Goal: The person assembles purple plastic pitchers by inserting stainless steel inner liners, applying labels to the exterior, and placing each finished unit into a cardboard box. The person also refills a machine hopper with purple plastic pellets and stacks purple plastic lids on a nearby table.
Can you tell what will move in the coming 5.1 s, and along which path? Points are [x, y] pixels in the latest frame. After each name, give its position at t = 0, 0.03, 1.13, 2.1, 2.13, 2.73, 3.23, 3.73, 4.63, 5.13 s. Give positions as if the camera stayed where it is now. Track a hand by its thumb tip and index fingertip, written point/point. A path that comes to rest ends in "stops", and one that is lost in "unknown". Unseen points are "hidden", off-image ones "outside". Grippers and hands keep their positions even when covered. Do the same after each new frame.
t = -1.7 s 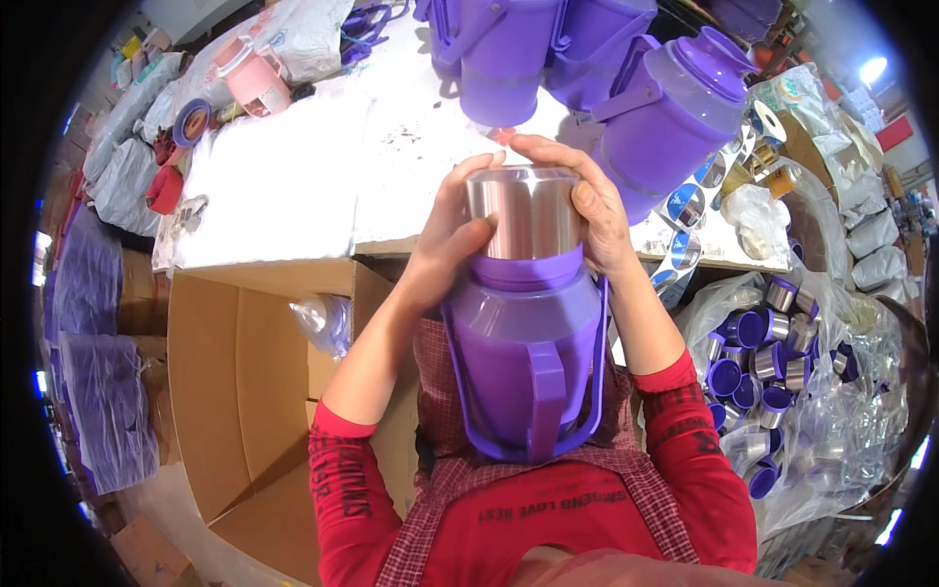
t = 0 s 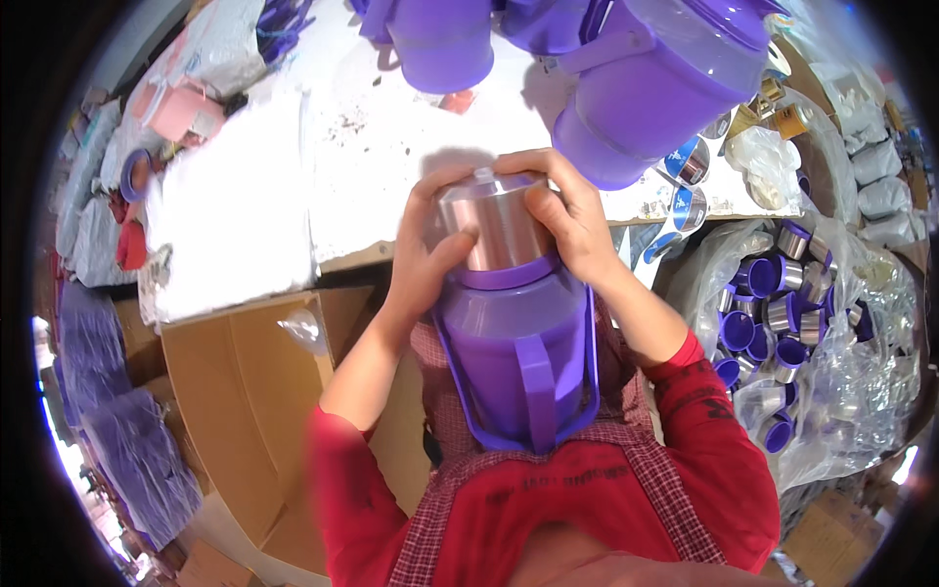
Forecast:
purple plastic pitcher: [516, 352] [512, 347] [526, 356] [516, 351] [517, 350] [523, 349] [523, 349] [523, 349] [447, 355] [324, 433]
stainless steel cup lid: [496, 227] [489, 226] [516, 224] [484, 227] [484, 227] [492, 218] [492, 218] [492, 218] [306, 206] [325, 497]
clear plastic bag: hidden hidden hidden hidden hidden [297, 235] [466, 130] [483, 214] [432, 345] [319, 440]
left hand: [472, 234]/[465, 176] [465, 232]/[459, 176] [486, 234]/[475, 145] [460, 229]/[451, 177] [459, 226]/[454, 177] [287, 167]/[295, 174] [444, 186]/[455, 176] [433, 342]/[433, 323] [350, 335]/[309, 280] [348, 454]/[343, 455]
right hand: [534, 185]/[508, 170] [534, 180]/[501, 167] [586, 190]/[533, 167] [547, 168]/[498, 170] [546, 165]/[498, 167] [531, 175]/[501, 187] [515, 168]/[502, 168] [593, 336]/[596, 325] [547, 431]/[526, 408] [465, 314]/[433, 284]

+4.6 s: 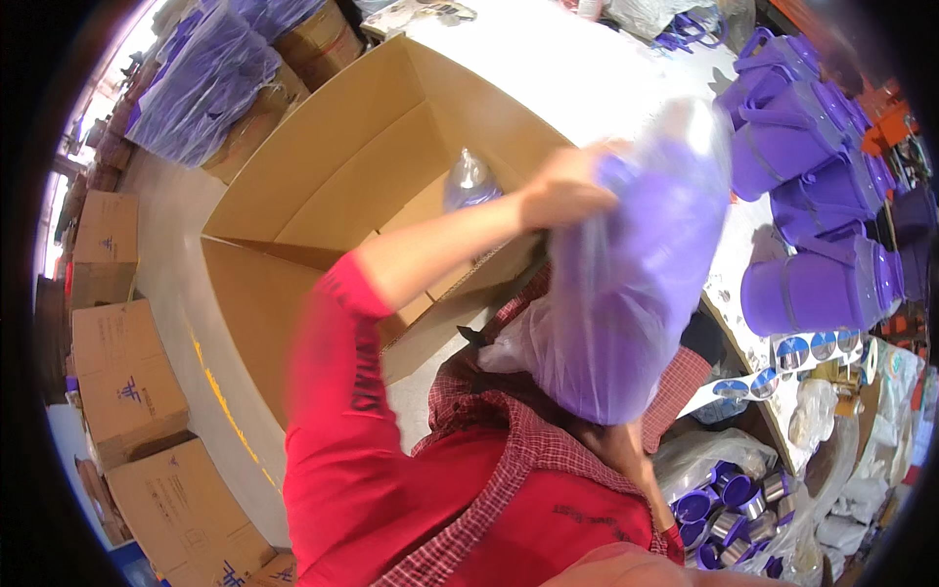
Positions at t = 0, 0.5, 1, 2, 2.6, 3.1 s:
purple plastic pitcher: [631, 286] [357, 247] [430, 188] hidden hidden hidden
stainless steel cup lid: [690, 135] [297, 280] [416, 165] hidden hidden hidden
clear plastic bag: [628, 271] [351, 244] [427, 180] hidden hidden hidden
purple plastic pitcher: [814, 291] [814, 291] [814, 291] [739, 314] [636, 311] [650, 317]
strip of round blue labels: [785, 360] [785, 360] [785, 360] [785, 360] [759, 359] [769, 366]
left hand: [602, 204]/[614, 154] [356, 279]/[349, 276] [438, 198]/[436, 196] [814, 236]/[822, 212] [721, 213]/[708, 211] [681, 189]/[678, 178]
right hand: [590, 414]/[606, 380] [633, 287]/[644, 250] [695, 320]/[703, 287] [831, 319]/[830, 305] [734, 388]/[747, 389] [728, 406]/[735, 403]

